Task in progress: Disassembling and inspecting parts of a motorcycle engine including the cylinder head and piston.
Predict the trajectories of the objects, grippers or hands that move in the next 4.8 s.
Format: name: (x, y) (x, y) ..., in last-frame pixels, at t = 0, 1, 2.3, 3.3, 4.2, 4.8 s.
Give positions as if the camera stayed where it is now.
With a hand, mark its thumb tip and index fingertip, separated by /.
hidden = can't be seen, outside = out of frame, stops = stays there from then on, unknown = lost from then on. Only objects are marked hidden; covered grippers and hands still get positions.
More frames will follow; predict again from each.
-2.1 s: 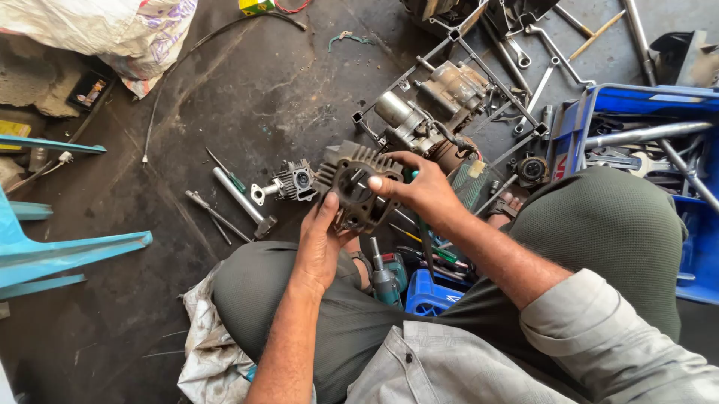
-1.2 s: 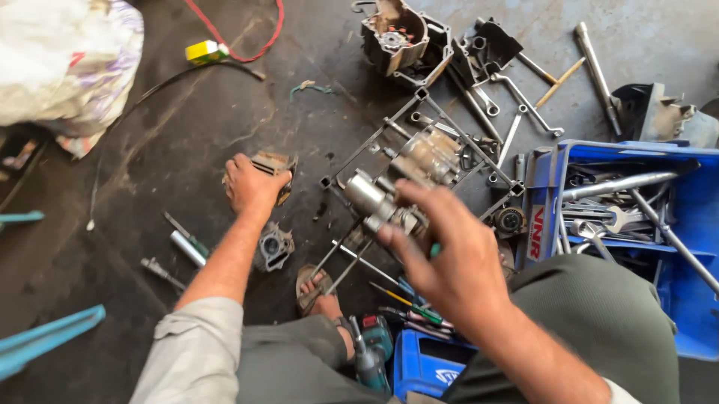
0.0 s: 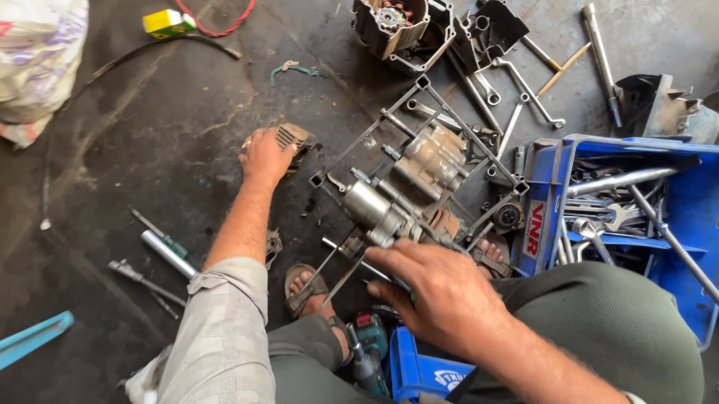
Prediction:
finned engine cylinder block: (291, 143) (284, 210) (284, 210) (284, 210) (284, 210) hidden
green-handled long-nose pliers: (399, 286) (420, 317) (372, 299) (419, 280) (377, 286) (375, 283)
left hand: (295, 151)/(277, 131) (334, 311)/(300, 267) (328, 293)/(320, 286) (333, 240)/(295, 228) (341, 244)/(324, 230) (342, 244)/(330, 234)
right hand: (374, 290)/(373, 257) (379, 321)/(375, 289) (386, 351)/(392, 294) (407, 297)/(430, 277) (383, 306)/(388, 289) (377, 299)/(385, 286)

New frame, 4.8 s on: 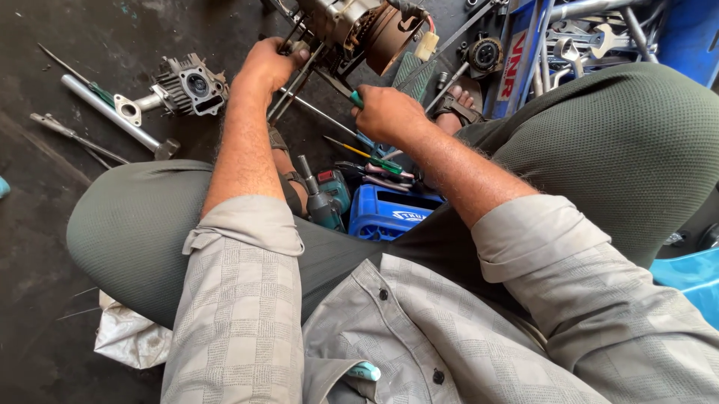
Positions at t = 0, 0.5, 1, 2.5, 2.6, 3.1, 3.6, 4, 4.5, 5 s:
green-handled long-nose pliers: (351, 95) (351, 93) (351, 94) (343, 99) (344, 99) (351, 106) (357, 107) (358, 108) (353, 109) (357, 115)
left hand: (308, 52)/(292, 47) (308, 55)/(288, 47) (309, 55)/(291, 48) (302, 77)/(283, 86) (317, 84)/(296, 106) (331, 74)/(302, 82) (330, 77)/(316, 72) (330, 79)/(312, 73) (333, 80)/(299, 79) (338, 85)/(305, 79)
right hand: (353, 112)/(362, 102) (352, 109)/(363, 99) (356, 107)/(365, 102) (351, 111)/(360, 100) (348, 112)/(359, 103) (343, 115)/(370, 124) (356, 122)/(373, 122) (353, 125)/(371, 121) (363, 123)/(371, 124) (364, 124)/(373, 119)

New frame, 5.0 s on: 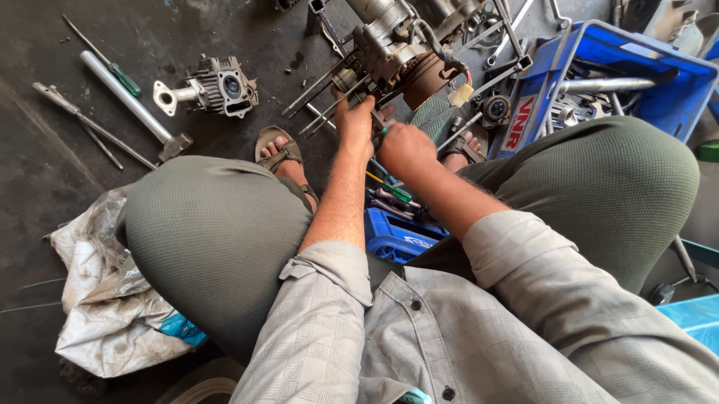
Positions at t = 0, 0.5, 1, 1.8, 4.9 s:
green-handled long-nose pliers: (383, 130) (398, 144) (394, 141) (385, 133) hidden
left hand: (372, 100)/(339, 88) (365, 106)/(336, 94) (350, 109)/(334, 96) (348, 100)/(334, 90) (317, 82)/(320, 79)
right hand: (389, 140)/(396, 138) (388, 157)/(404, 155) (379, 147)/(394, 173) (380, 144)/(383, 149) unknown

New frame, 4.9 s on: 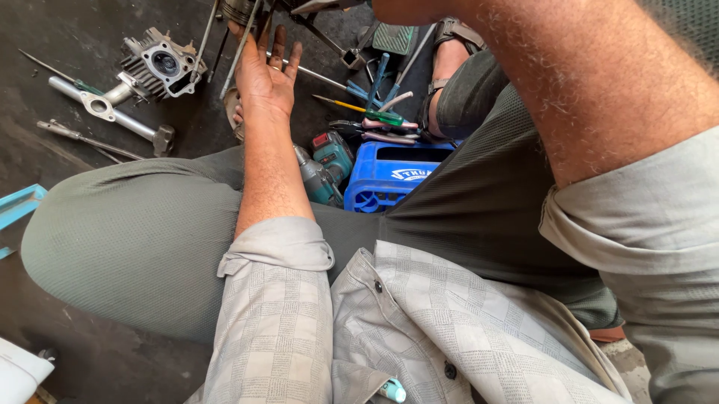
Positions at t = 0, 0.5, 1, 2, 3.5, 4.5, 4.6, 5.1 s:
green-handled long-nose pliers: hidden hidden (343, 47) (336, 68) (340, 74) hidden hidden (391, 126)
left hand: (234, 30)/(252, 21) (250, 34)/(254, 29) (254, 44)/(260, 39) (263, 34)/(274, 27) (276, 28)/(278, 21) outside outside outside

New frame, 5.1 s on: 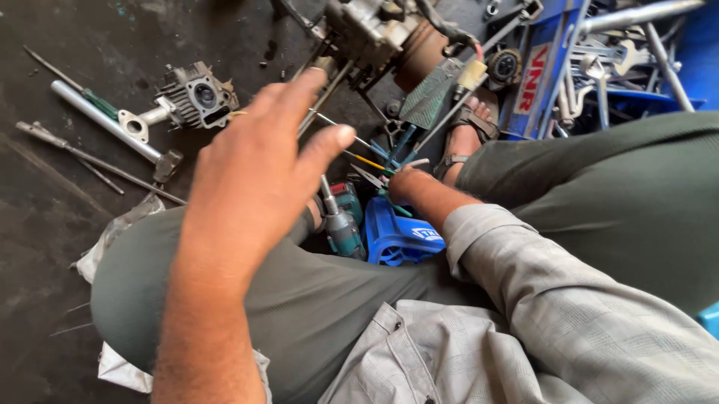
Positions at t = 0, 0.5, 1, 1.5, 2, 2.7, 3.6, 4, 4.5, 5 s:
green-handled long-nose pliers: (384, 193) (394, 196) (408, 199) stops
screwdriver with green handle and yellow shaft: (376, 167) (362, 174) (312, 113) outside (244, 14) (254, 17) (274, 24) (261, 15) (254, 4) (259, 6)
left hand: (342, 129)/(308, 74) (314, 137)/(279, 77) (318, 100)/(299, 77) outside outside outside outside outside outside outside
right hand: (400, 196)/(381, 183) (383, 199)/(381, 187) (371, 120)/(370, 49) (418, 97)/outside (422, 100)/outside (420, 96)/outside (408, 99)/outside (410, 95)/outside (414, 92)/outside (416, 95)/outside

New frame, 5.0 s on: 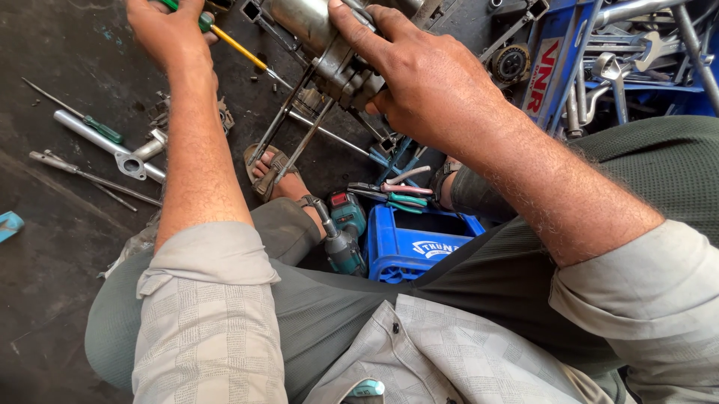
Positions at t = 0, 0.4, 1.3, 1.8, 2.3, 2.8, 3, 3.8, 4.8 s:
screwdriver with green handle and yellow shaft: (215, 30) (217, 29) (217, 31) (221, 38) (266, 64) (215, 38) (224, 42) (225, 36) (263, 60)
left hand: outside outside outside (203, 7)/outside (252, 24)/(222, 7) (193, 5)/(178, 6) (203, 5)/(185, 10) (204, 3)/(195, 8) (242, 33)/(202, 9)

